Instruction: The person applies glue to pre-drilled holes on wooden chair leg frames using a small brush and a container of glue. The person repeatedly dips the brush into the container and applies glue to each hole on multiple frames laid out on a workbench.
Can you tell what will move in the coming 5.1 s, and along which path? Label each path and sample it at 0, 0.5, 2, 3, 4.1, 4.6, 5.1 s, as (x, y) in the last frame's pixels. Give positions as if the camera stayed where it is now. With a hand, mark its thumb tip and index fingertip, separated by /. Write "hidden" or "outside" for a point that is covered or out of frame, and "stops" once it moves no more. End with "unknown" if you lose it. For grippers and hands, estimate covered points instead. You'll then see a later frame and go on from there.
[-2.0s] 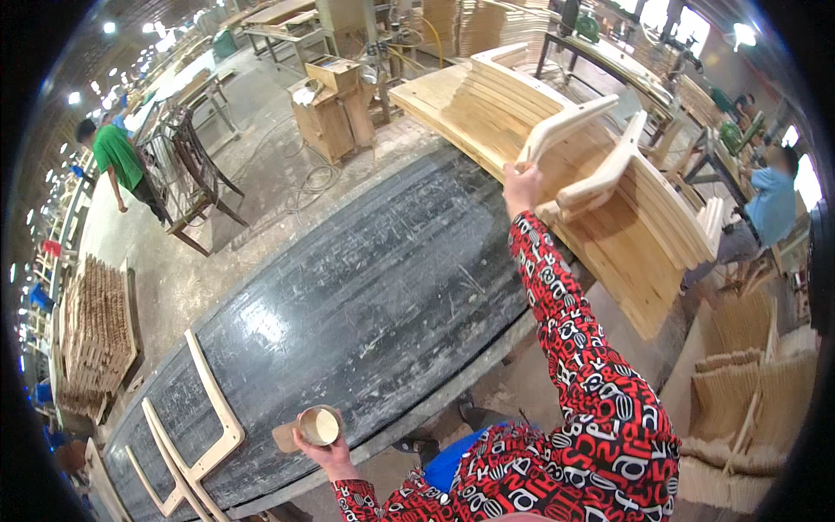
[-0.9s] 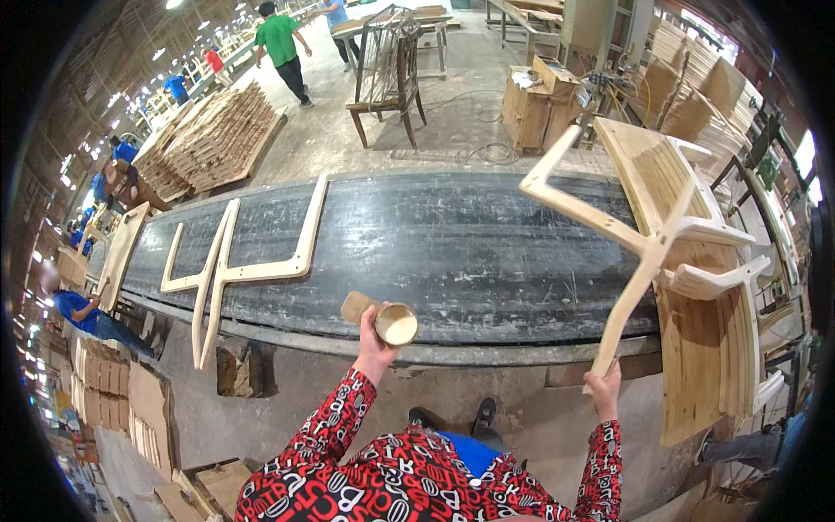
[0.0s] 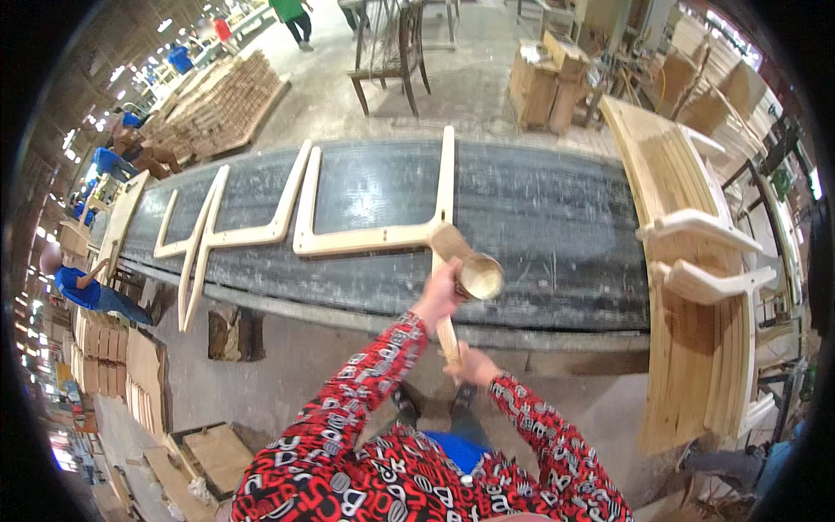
glue cup with brown flat tab: (476, 274) (499, 277) (499, 277) (361, 265) (285, 279) (257, 284) (253, 264)
thin wooden glue brush: hidden hidden hidden hidden (407, 318) (366, 278) (248, 195)
wooden chair leg frame: (391, 238) (369, 240) (253, 217) stops
wooden chair leg frame: (746, 287) (746, 287) (746, 287) (694, 290) (457, 217) (414, 203) (375, 199)
left hand: (434, 259)/(446, 258) (426, 270)/(424, 268) (237, 258)/(236, 258) (355, 274)/(347, 261) (242, 269)/(258, 267) (221, 277)/(234, 272) (197, 260)/(214, 251)
right hand: (433, 373)/(445, 350) (432, 362)/(443, 319) (408, 302)/(412, 302) (625, 275)/(627, 278) (374, 320)/(389, 309) (361, 272)/(369, 273) (244, 194)/(249, 199)

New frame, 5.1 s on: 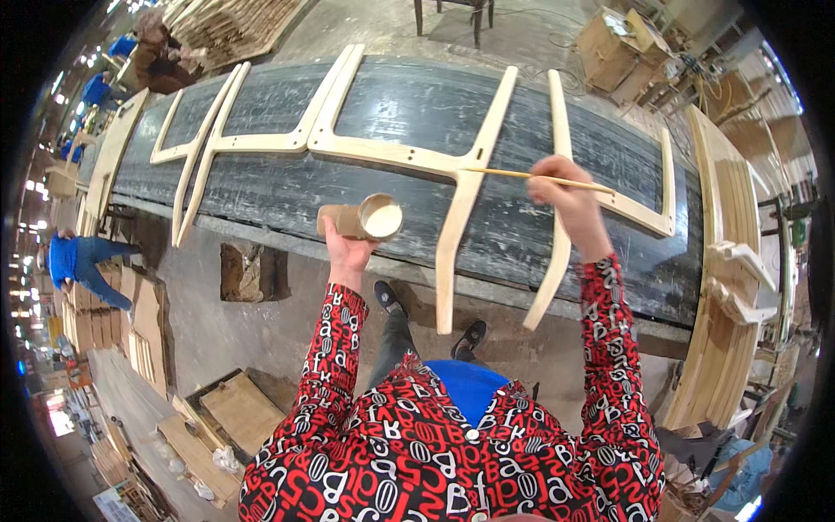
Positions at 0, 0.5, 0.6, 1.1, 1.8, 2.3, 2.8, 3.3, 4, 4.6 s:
glue cup with brown flat tab: (376, 217) (286, 163) (275, 159) (277, 141) (264, 195) (261, 200) (264, 201) (265, 194) (272, 184) (356, 154)
thin wooden glue brush: (538, 177) (341, 136) (337, 136) (340, 141) (319, 119) (320, 111) (316, 116) (312, 124) (310, 133) (423, 141)
left hand: (322, 221)/(348, 208) (288, 174)/(292, 168) (278, 174)/(284, 169) (280, 160)/(288, 154) (267, 213)/(276, 207) (263, 219)/(271, 212) (264, 222)/(273, 214) (268, 214)/(281, 203) (275, 202)/(289, 192) (345, 170)/(361, 163)
right hand: (537, 176)/(531, 181) (332, 135)/(339, 142) (334, 127)/(337, 133) (346, 130)/(346, 140) (312, 119)/(321, 121) (313, 115)/(321, 115) (308, 120)/(316, 122) (305, 124)/(313, 126) (308, 132)/(314, 131) (426, 131)/(427, 137)

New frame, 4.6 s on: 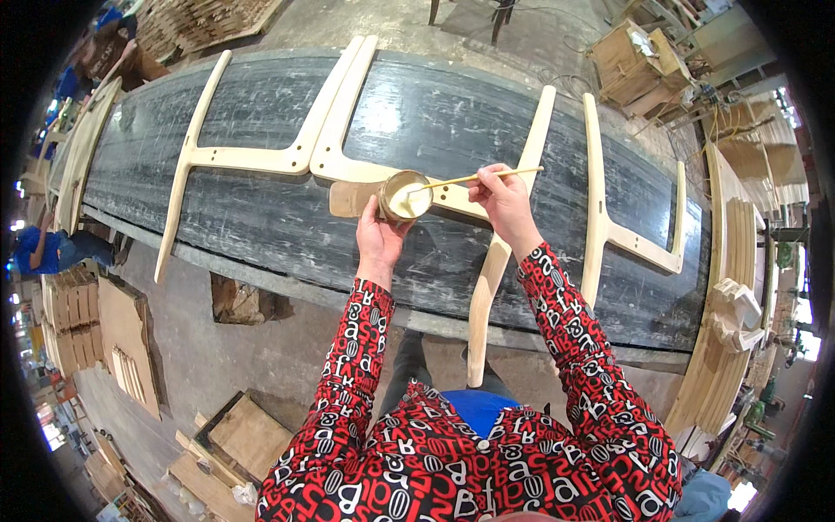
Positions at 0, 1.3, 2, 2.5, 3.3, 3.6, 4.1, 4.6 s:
glue cup with brown flat tab: (403, 196) (371, 238) (364, 245) (388, 227) (477, 202) (470, 197) (426, 227) (423, 226)
thin wooden glue brush: (476, 179) (476, 167) (459, 177) (463, 200) (540, 212) (559, 194) (534, 183) (525, 177)
left hand: (371, 196)/(388, 185) (348, 244)/(360, 228) (340, 250)/(354, 235) (360, 228)/(375, 216) (448, 198)/(463, 190) (440, 194)/(456, 186) (401, 228)/(415, 216) (399, 229)/(413, 216)
right hand: (481, 169)/(481, 174) (465, 167)/(476, 170) (451, 177)/(462, 177) (457, 196)/(462, 193) (543, 202)/(541, 209) (560, 185)/(559, 194) (526, 181)/(532, 183) (517, 177)/(524, 179)

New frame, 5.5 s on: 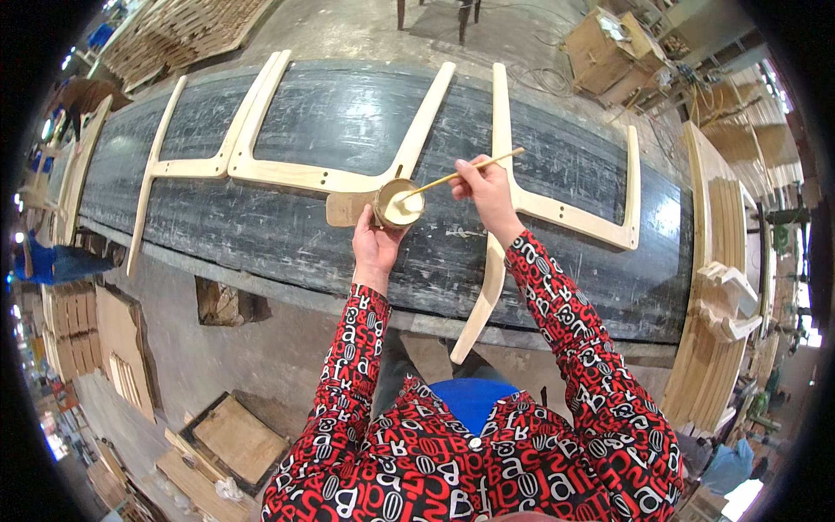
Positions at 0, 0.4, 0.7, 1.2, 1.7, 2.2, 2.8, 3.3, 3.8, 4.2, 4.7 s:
glue cup with brown flat tab: (395, 204) (389, 192) (364, 196) (339, 219) (332, 222) (353, 213) (453, 194) (466, 189) (438, 224) (434, 224) (440, 228)
thin wooden glue brush: (462, 174) (448, 190) (453, 158) (425, 153) (406, 153) (418, 147) (527, 188) (553, 173) (527, 157) (513, 160) (510, 159)
left hand: (366, 203)/(384, 190) (359, 193)/(377, 181) (336, 198)/(353, 187) (314, 224)/(330, 212) (309, 226)/(323, 213) (325, 214)/(342, 203) (427, 190)/(442, 181) (441, 187)/(457, 178) (416, 222)/(431, 211) (411, 223)/(425, 212) (416, 226)/(431, 215)
right hand: (458, 163)/(462, 171) (454, 176)/(455, 188) (448, 148)/(450, 156) (414, 151)/(425, 155) (397, 153)/(406, 153) (408, 157)/(411, 155) (531, 182)/(530, 183) (551, 165)/(549, 170) (520, 158)/(526, 159) (503, 163)/(509, 163) (503, 161)/(511, 161)

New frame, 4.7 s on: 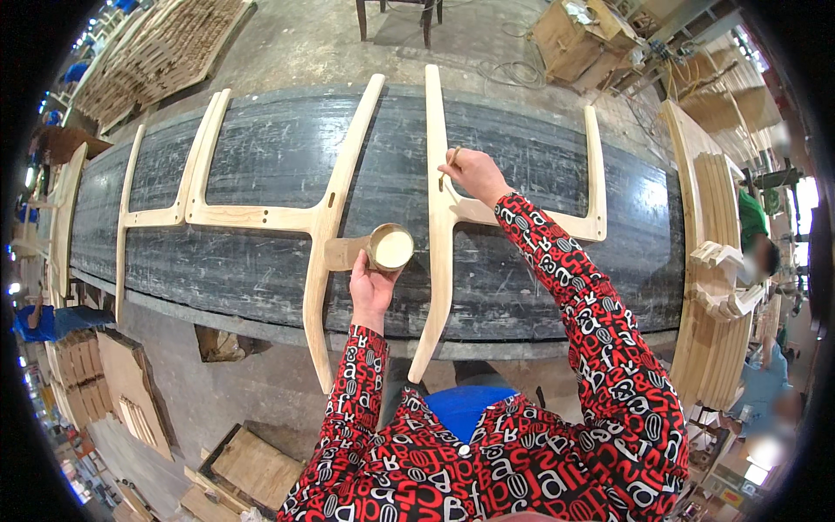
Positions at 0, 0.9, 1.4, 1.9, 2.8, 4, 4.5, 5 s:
glue cup with brown flat tab: (388, 248) (466, 213) (471, 216) (428, 233) (427, 243) (521, 237) (573, 232) (531, 244)
thin wooden glue brush: (450, 164) (540, 213) (551, 206) (534, 204) (520, 198) (581, 234) (612, 242) (615, 219)
left hand: (361, 250)/(378, 235) (440, 211)/(455, 202) (444, 211)/(458, 203) (405, 235)/(418, 223) (404, 246)/(417, 233) (498, 231)/(510, 225) (556, 223)/(564, 219) (518, 241)/(526, 232)
right hand: (442, 167)/(452, 166) (548, 207)/(546, 208) (555, 199)/(553, 205) (525, 202)/(531, 204) (514, 198)/(521, 198) (583, 227)/(580, 232) (619, 236)/(616, 242) (610, 219)/(613, 219)

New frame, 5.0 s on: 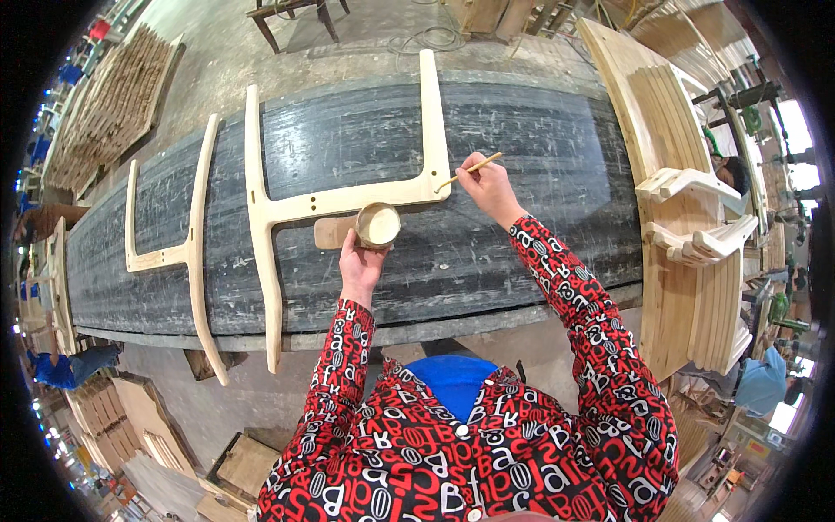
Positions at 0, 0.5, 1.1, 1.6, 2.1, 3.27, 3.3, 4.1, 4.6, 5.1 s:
glue cup with brown flat tab: (374, 226) (365, 239) (362, 244) (365, 247) (364, 249) (353, 262) (353, 263) (288, 331) (250, 326) (372, 261)
thin wooden glue brush: (470, 170) (458, 159) (453, 150) (450, 146) (434, 155) (463, 139) (469, 133) (369, 186) (313, 184) (682, 181)
wooden chair leg frame: (317, 204) (317, 204) (317, 204) (317, 204) (317, 204) (317, 204) (317, 204) (238, 234) (199, 253) (199, 253)
wooden chair leg frame: (705, 179) (705, 179) (705, 179) (705, 179) (705, 179) (705, 179) (705, 179) (705, 179) (705, 179) (746, 180)
left hand: (352, 227)/(368, 214) (343, 243)/(357, 228) (340, 249)/(355, 234) (342, 250)/(356, 236) (342, 252)/(355, 237) (332, 267)/(344, 251) (333, 266)/(346, 250) (266, 334)/(277, 319) (232, 331)/(241, 314) (349, 266)/(365, 247)
right hand: (460, 171)/(467, 170) (449, 162)/(456, 163) (443, 153)/(450, 155) (442, 148)/(447, 150) (427, 159)/(431, 158) (448, 156)/(457, 158) (456, 146)/(463, 153) (360, 161)/(359, 178) (298, 174)/(296, 159) (678, 162)/(687, 182)

